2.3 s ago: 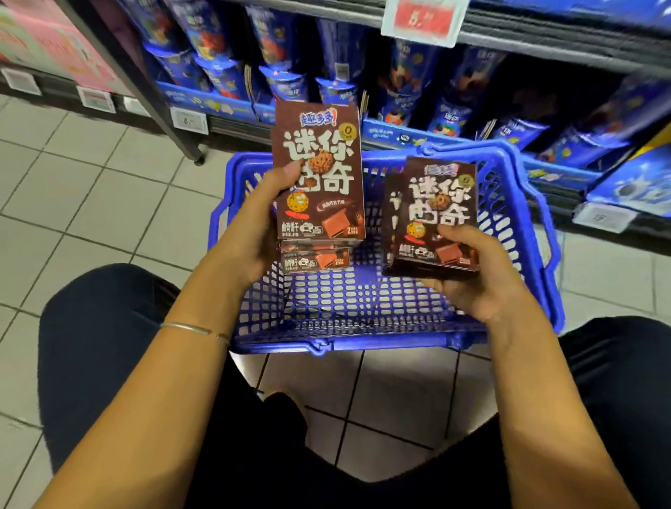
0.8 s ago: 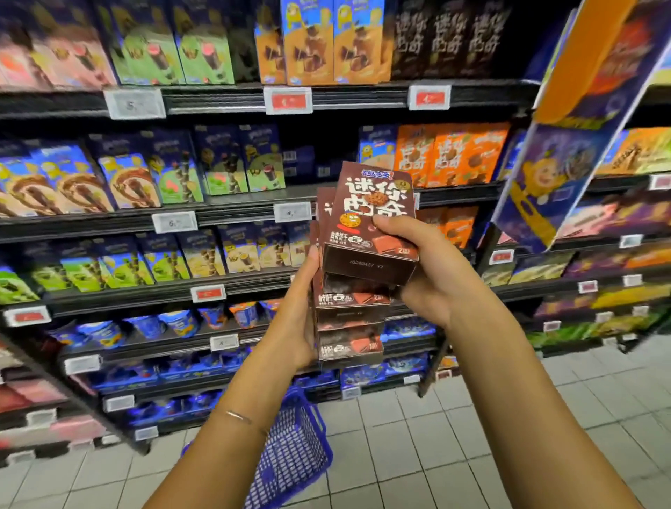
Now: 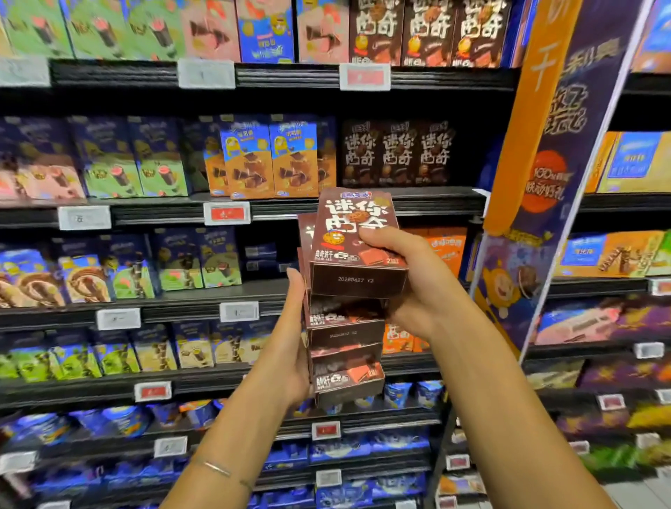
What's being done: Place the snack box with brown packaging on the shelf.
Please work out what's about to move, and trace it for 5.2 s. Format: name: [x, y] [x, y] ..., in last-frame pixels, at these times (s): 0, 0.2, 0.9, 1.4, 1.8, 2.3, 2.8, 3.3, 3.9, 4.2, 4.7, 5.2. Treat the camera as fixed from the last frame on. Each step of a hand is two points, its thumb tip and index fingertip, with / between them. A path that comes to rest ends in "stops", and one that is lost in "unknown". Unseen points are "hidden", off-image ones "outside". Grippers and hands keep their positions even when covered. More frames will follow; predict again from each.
brown mini cookie box: [358, 241] [348, 226] [329, 202] [373, 170] [381, 154] [367, 152] [360, 152] stops
brown mini cookie box: [308, 252] [302, 236] [290, 217] [321, 222] [335, 216] [340, 221] [343, 222] [345, 234] [375, 196] [417, 154] [407, 152] [397, 152]
brown mini cookie box: [345, 324] [337, 306] [325, 278] [332, 270] [346, 265] [352, 270] [354, 273] [355, 286] [355, 265] [359, 258] [361, 249] [357, 246]
brown mini cookie box: [346, 356] [335, 336] [322, 306] [332, 295] [348, 289] [355, 294] [352, 296] [355, 309] [363, 308] [368, 303] [369, 296] [365, 292]
brown mini cookie box: [348, 382] [335, 361] [322, 328] [335, 317] [351, 311] [359, 313] [355, 317] [358, 328] [367, 327] [372, 322] [372, 314] [367, 311]
left hand: [294, 265]/[348, 296] [290, 261]/[339, 295] [281, 245]/[323, 272] [293, 241]/[329, 264] [309, 236]/[344, 262] [317, 244]/[349, 264] [316, 245]/[345, 262] [317, 258]/[349, 276] [326, 261]/[360, 276] [329, 254]/[362, 270] [334, 245]/[359, 263] [329, 243]/[356, 261]
right hand: [355, 237]/[341, 243] [346, 219]/[334, 225] [328, 193]/[320, 198] [373, 170]/[363, 171] [382, 163]/[394, 150] [367, 164]/[387, 155] [360, 158]/[383, 153] [348, 205]/[354, 231] [391, 185]/[385, 195] [432, 151]/[425, 159] [422, 148]/[429, 148] [412, 158]/[422, 157]

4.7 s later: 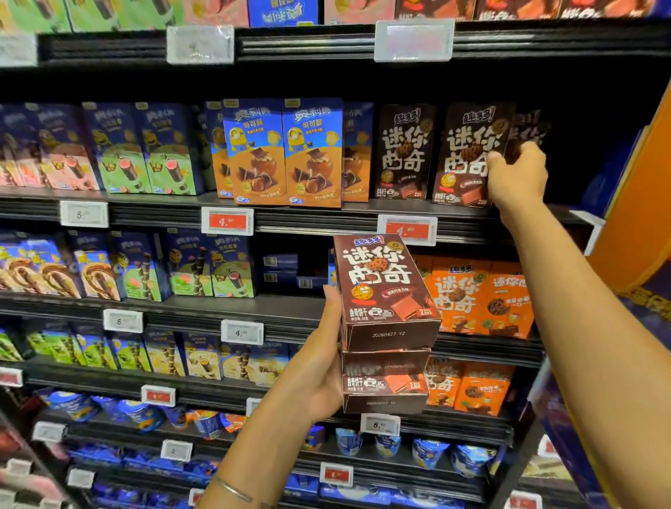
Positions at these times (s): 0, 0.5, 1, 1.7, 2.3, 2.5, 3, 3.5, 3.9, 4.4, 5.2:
brown mini cookie box: [473, 153] [459, 153] [469, 144] stops
brown mini cookie box: [384, 290] [378, 284] [376, 281] [484, 185] [543, 156] [540, 155] [528, 155] [538, 142] stops
brown mini cookie box: [385, 362] [379, 355] [376, 352] [373, 283] [393, 273] [394, 272] [406, 268] [430, 247] [438, 210] [446, 153] [427, 157]
brown mini cookie box: [385, 392] [378, 385] [377, 380] [381, 361] [401, 352] [401, 352] [413, 349] [432, 329] [428, 291] [364, 218] [348, 218]
left hand: [339, 287]/[381, 306] [332, 282]/[377, 302] [335, 284]/[373, 297] [363, 282]/[366, 284] [382, 271]/[385, 276] [379, 271]/[385, 273] [384, 266]/[404, 269] [410, 246]/[418, 243] [426, 203]/[402, 201] [360, 190]/[348, 183] [345, 187]/[334, 179]
right hand: [496, 149]/[506, 149] [480, 161]/[495, 160] [428, 188]/[427, 200] [489, 188]/[484, 191] [548, 158]/[576, 141] [545, 160]/[569, 147] [530, 162]/[554, 154] [525, 166]/[536, 153] [451, 198]/[452, 177] [464, 151]/[456, 144] [431, 160]/[459, 141]

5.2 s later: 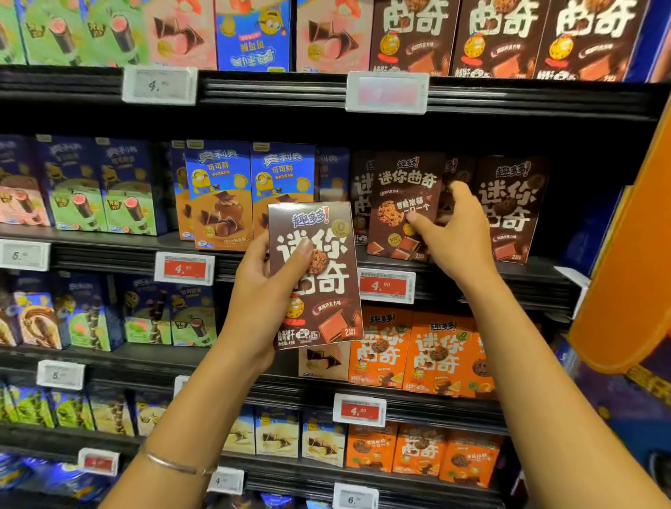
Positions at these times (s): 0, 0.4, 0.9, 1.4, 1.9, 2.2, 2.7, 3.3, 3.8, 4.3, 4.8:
brown mini cookie box: [405, 207] [409, 169] [403, 199] [407, 202] [408, 202] [407, 202] [408, 202] [425, 203] [427, 206] [420, 206] [419, 204]
brown mini cookie box: [315, 275] [374, 249] [503, 210] [497, 213] stops
left hand: [310, 242]/[301, 230] [364, 218]/[352, 210] [431, 214]/[367, 182] [443, 207]/[368, 187] [432, 212]/[356, 184] [432, 213]/[356, 188] [416, 221]/[363, 183] [440, 201]/[392, 173] [443, 189]/[418, 128] [432, 188]/[416, 136] [430, 184]/[414, 142]
right hand: [409, 210]/[438, 191] [408, 234]/[409, 221] [513, 216]/[541, 193] [499, 216]/[555, 191] [491, 207]/[522, 200] [491, 208]/[524, 202] [498, 212]/[554, 193] [517, 191]/[561, 180] [501, 196]/[537, 198] stops

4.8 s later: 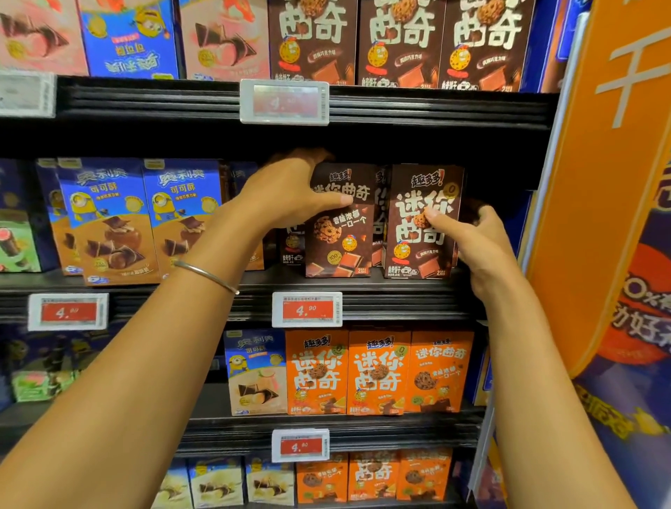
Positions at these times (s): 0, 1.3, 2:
brown mini cookie box: [423, 221] [407, 222] [413, 220]
left hand: [351, 197]/[335, 153] [335, 217]/[292, 192] [341, 232]/[311, 195]
right hand: [426, 210]/[461, 202] [448, 200]/[479, 198] [437, 222]/[450, 203]

